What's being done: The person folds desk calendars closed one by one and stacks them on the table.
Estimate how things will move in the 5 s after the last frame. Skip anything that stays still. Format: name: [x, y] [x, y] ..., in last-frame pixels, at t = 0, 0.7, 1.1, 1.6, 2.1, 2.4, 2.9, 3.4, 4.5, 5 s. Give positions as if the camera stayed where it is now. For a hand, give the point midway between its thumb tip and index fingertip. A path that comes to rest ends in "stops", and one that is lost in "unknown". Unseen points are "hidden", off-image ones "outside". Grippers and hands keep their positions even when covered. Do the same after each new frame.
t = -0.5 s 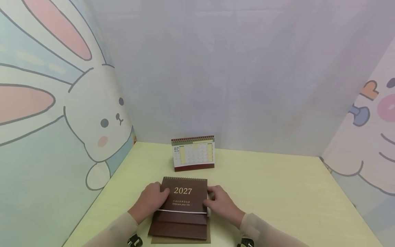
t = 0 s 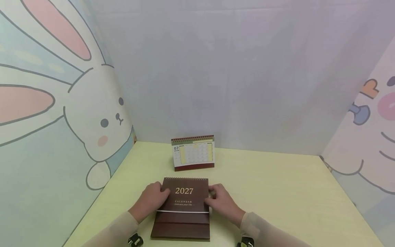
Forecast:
left hand: [164, 196] [164, 198] [164, 198] [162, 169] [163, 148] [168, 146] [170, 145] [170, 143] [171, 140] [171, 139]
right hand: [206, 197] [205, 196] [206, 195] [213, 176] [215, 161] [212, 158] [211, 158] unknown

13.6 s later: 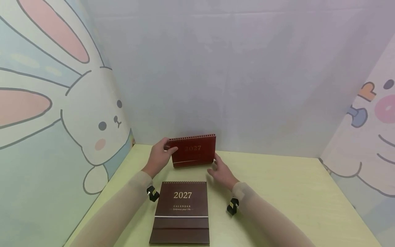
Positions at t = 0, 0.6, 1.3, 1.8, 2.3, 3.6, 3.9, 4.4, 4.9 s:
red 2027 desk calendar: [193, 151] [194, 152] [194, 152] [201, 153] [206, 157] [224, 179] [228, 188] [234, 201] [237, 209]
left hand: [175, 147] [173, 148] [176, 144] [183, 143] [186, 142] [204, 164] [208, 172] [212, 187] [212, 200]
right hand: [210, 161] [211, 162] [214, 163] [221, 166] [227, 167] [248, 192] [251, 202] [259, 217] [259, 222]

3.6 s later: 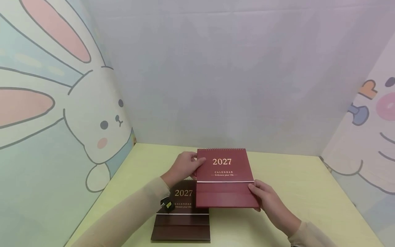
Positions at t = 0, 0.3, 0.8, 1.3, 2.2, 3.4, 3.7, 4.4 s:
red 2027 desk calendar: [225, 178] [228, 186] [234, 199] [237, 207] [238, 213] stops
left hand: [205, 162] [208, 170] [212, 185] [212, 198] [213, 207] [216, 195] [233, 190] [240, 208]
right hand: [248, 190] [251, 200] [260, 214] [259, 220] [266, 231] [265, 222] [252, 206] [237, 212]

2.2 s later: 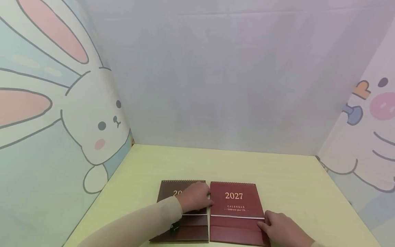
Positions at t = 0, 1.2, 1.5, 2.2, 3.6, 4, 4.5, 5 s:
left hand: [211, 207] [214, 195] [231, 190] [238, 208] [237, 210] unknown
right hand: [263, 230] [263, 221] [250, 205] [235, 212] unknown

